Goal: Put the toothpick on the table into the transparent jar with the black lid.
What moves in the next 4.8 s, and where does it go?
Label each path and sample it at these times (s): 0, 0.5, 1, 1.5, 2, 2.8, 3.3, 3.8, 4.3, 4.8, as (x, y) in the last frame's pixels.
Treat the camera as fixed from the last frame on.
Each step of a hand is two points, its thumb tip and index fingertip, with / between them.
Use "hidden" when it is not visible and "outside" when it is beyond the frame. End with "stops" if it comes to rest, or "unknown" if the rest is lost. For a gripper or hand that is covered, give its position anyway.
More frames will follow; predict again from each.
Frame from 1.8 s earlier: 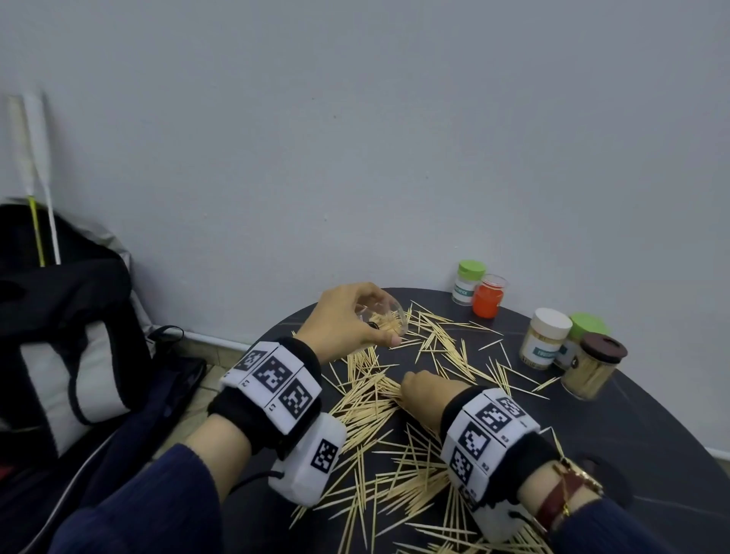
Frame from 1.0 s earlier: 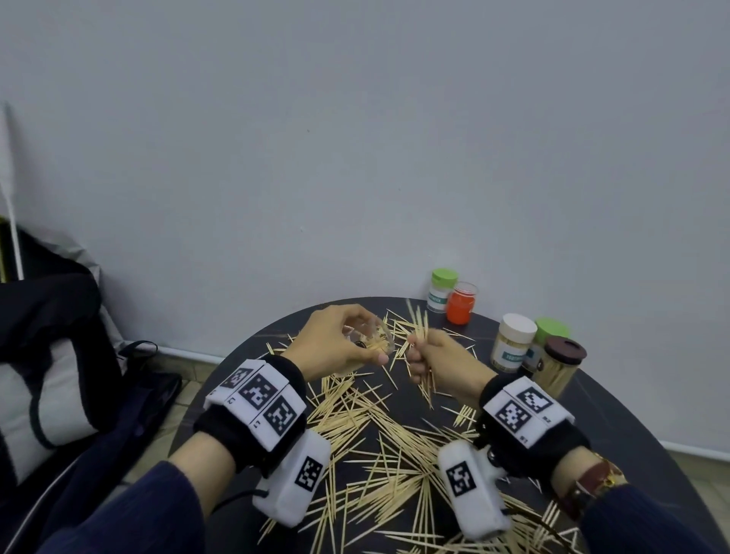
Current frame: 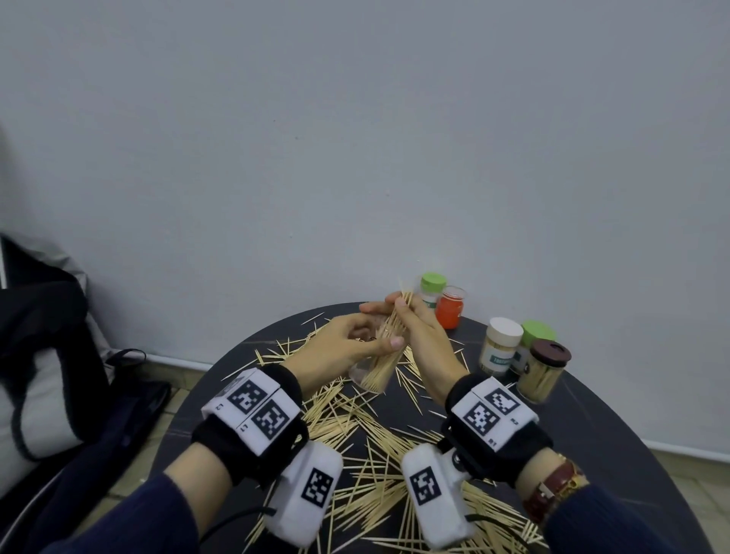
transparent open jar: (375, 362) (367, 355) (367, 352) (376, 358) (381, 371) (392, 375) (404, 379) (424, 402) (438, 416) (422, 401)
bunch of wooden toothpicks: (391, 337) (374, 350) hidden hidden hidden hidden hidden hidden hidden hidden
bunch of wooden toothpicks: hidden hidden hidden (437, 470) (437, 470) (427, 444) (464, 384) (519, 352) (476, 359) (442, 370)
left hand: (403, 339)/(400, 328) (400, 335)/(392, 320) (399, 340)/(385, 316) (405, 350)/(391, 324) (412, 366)/(400, 336) (421, 369)/(410, 337) (433, 371)/(421, 342) (459, 407)/(453, 372) (470, 414)/(465, 389) (455, 384)/(448, 364)
right hand: (397, 296)/(385, 300) (389, 314)/(366, 298) (435, 387)/(430, 356) (477, 433)/(460, 416) (432, 502)/(438, 443) (440, 449)/(436, 429) (459, 375)/(443, 372) (513, 338)/(507, 334) (476, 340)/(460, 333) (454, 329)/(428, 344)

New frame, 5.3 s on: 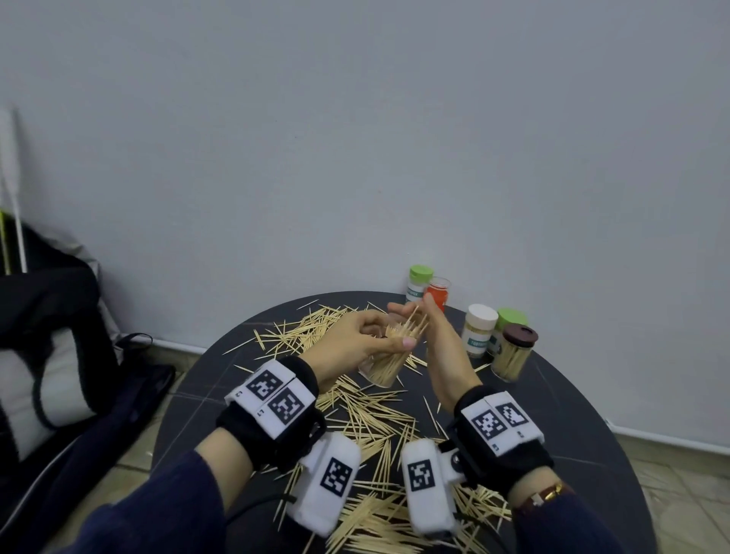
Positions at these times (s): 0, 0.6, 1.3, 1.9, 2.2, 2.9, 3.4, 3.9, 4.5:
transparent open jar: (386, 358) (386, 353) (391, 355) (383, 349) (372, 342) (321, 331) (320, 336) (323, 338) (327, 340)
bunch of wooden toothpicks: hidden hidden hidden hidden (365, 421) (347, 418) (344, 429) (347, 421) (369, 380)
left hand: (412, 337)/(406, 322) (416, 340)/(407, 319) (415, 370)/(413, 328) (404, 360)/(402, 326) (392, 354)/(389, 320) (341, 344)/(338, 311) (340, 348)/(338, 313) (344, 344)/(343, 314) (347, 347)/(345, 315)
right hand: (423, 293)/(398, 312) (406, 322)/(398, 304) (408, 345)/(388, 319) (403, 338)/(402, 319) (406, 345)/(397, 334) (342, 441)/(341, 392) (347, 446)/(344, 405) (353, 418)/(356, 402) (383, 396)/(370, 403)

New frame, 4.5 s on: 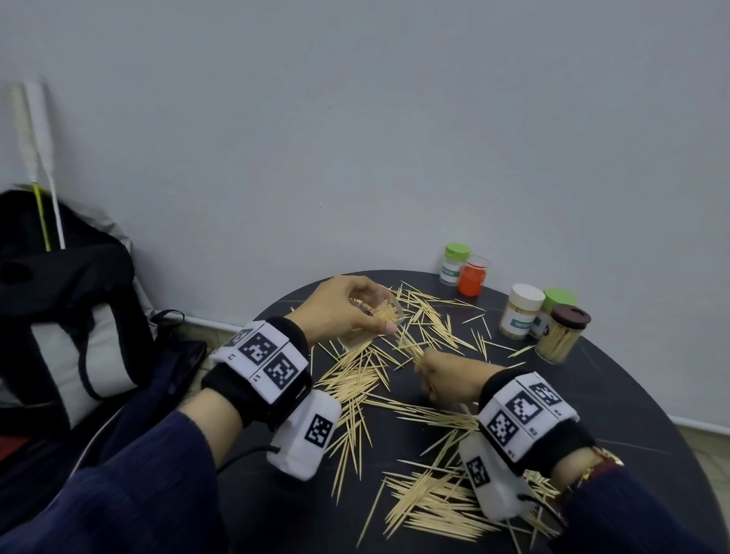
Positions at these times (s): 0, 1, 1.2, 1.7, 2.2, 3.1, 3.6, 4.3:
transparent open jar: (374, 319) (425, 340) (431, 341) (426, 329) (428, 329) (426, 330) (422, 326) (404, 313)
bunch of wooden toothpicks: (420, 360) (508, 258) (497, 264) (455, 279) (454, 292) (437, 311) (431, 312) hidden
left hand: (397, 325)/(391, 293) (445, 349)/(434, 315) (455, 343)/(444, 312) (456, 323)/(444, 297) (457, 321)/(445, 295) (455, 326)/(441, 308) (447, 323)/(432, 304) (427, 333)/(411, 297)
right hand: (429, 376)/(417, 382) (496, 252)/(494, 244) (484, 256)/(481, 248) (446, 271)/(426, 268) (447, 275)/(446, 270) (450, 268)/(422, 273) (442, 280)/(418, 271) (421, 311)/(417, 300)

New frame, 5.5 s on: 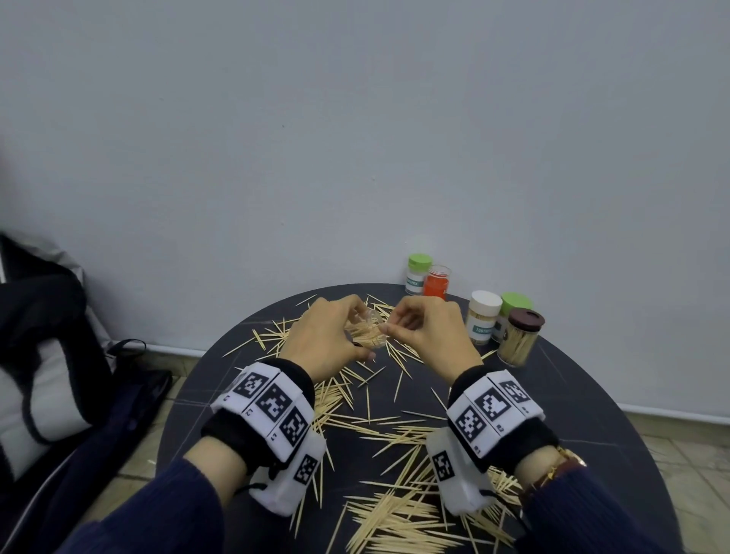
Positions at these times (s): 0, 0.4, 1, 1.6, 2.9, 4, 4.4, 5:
transparent open jar: (364, 331) (364, 334) (379, 336) (363, 336) (359, 334) (373, 345) (377, 343) (366, 336)
bunch of wooden toothpicks: hidden (458, 500) (458, 500) (436, 507) (397, 461) (380, 446) (394, 416) (415, 353)
left hand: (380, 356)/(370, 315) (380, 357)/(369, 318) (395, 363)/(386, 319) (380, 362)/(367, 318) (372, 362)/(362, 316) (387, 374)/(381, 331) (391, 371)/(383, 328) (383, 348)/(370, 331)
right hand: (376, 326)/(384, 323) (386, 329)/(378, 322) (495, 502)/(498, 435) (448, 521)/(465, 436) (419, 464)/(419, 399) (398, 437)/(399, 414) (408, 412)/(406, 399) (410, 344)/(402, 346)

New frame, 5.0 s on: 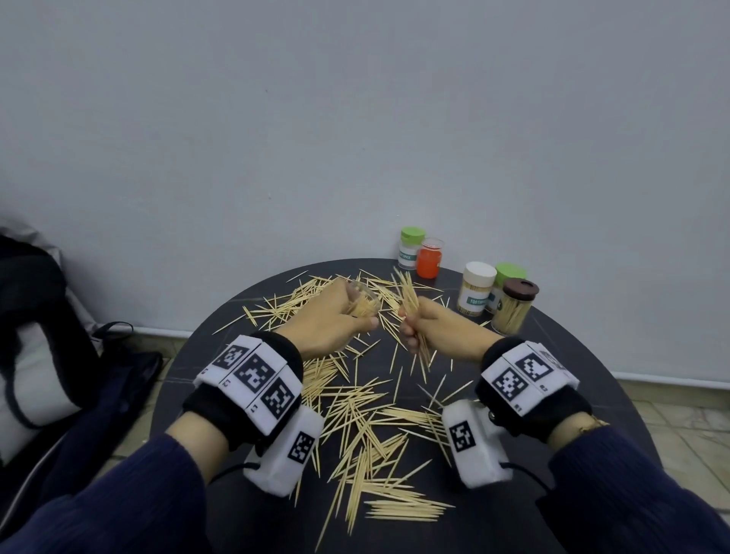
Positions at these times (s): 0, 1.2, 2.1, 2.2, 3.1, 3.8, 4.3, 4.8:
transparent open jar: (360, 308) (375, 328) (378, 324) (379, 324) (366, 315) (368, 326) (361, 322) (352, 321)
bunch of wooden toothpicks: (414, 319) (399, 282) (391, 301) (392, 302) (371, 304) hidden hidden hidden
left hand: (378, 320)/(365, 303) (401, 329)/(390, 278) (401, 335)/(382, 300) (402, 335)/(384, 299) (385, 330)/(366, 298) (382, 352)/(374, 313) (375, 348)/(365, 308) (367, 347)/(356, 308)
right hand: (405, 316)/(398, 318) (394, 273)/(386, 269) (414, 252)/(376, 262) (411, 257)/(375, 264) (381, 281)/(373, 278) (376, 317)/(376, 309) (371, 309)/(368, 306) (362, 311)/(366, 312)

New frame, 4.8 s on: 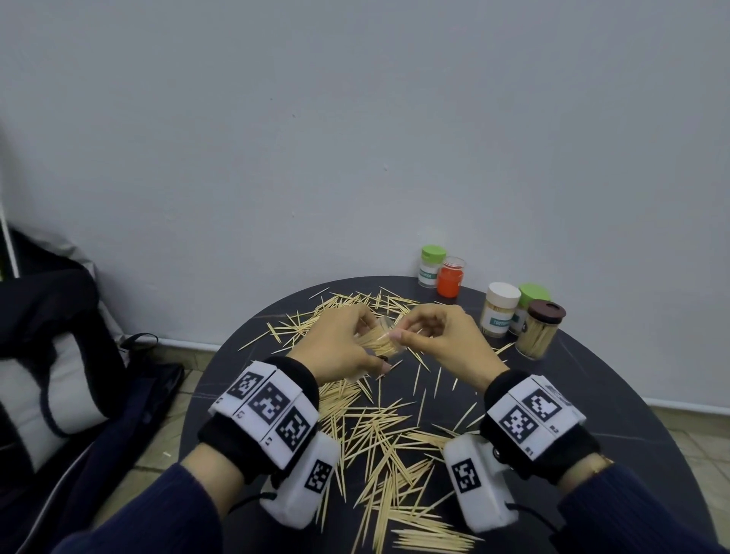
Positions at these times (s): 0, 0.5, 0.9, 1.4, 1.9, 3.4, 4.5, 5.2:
transparent open jar: (378, 342) (322, 321) (287, 322) (297, 323) (297, 326) (312, 333) (393, 361) (390, 332)
bunch of wooden toothpicks: (340, 402) (340, 402) (340, 402) (334, 410) (335, 419) (370, 366) (446, 273) (409, 297)
left hand: (392, 368)/(381, 329) (338, 344)/(324, 305) (300, 349)/(285, 310) (307, 350)/(295, 307) (307, 351)/(294, 310) (325, 357)/(315, 317) (415, 371)/(401, 333) (416, 333)/(393, 299)
right hand: (388, 333)/(393, 333) (370, 384)/(353, 350) (341, 376)/(318, 362) (321, 447)/(319, 383) (331, 428)/(328, 401) (380, 374)/(372, 367) (441, 253)/(435, 254) (411, 278)/(387, 278)

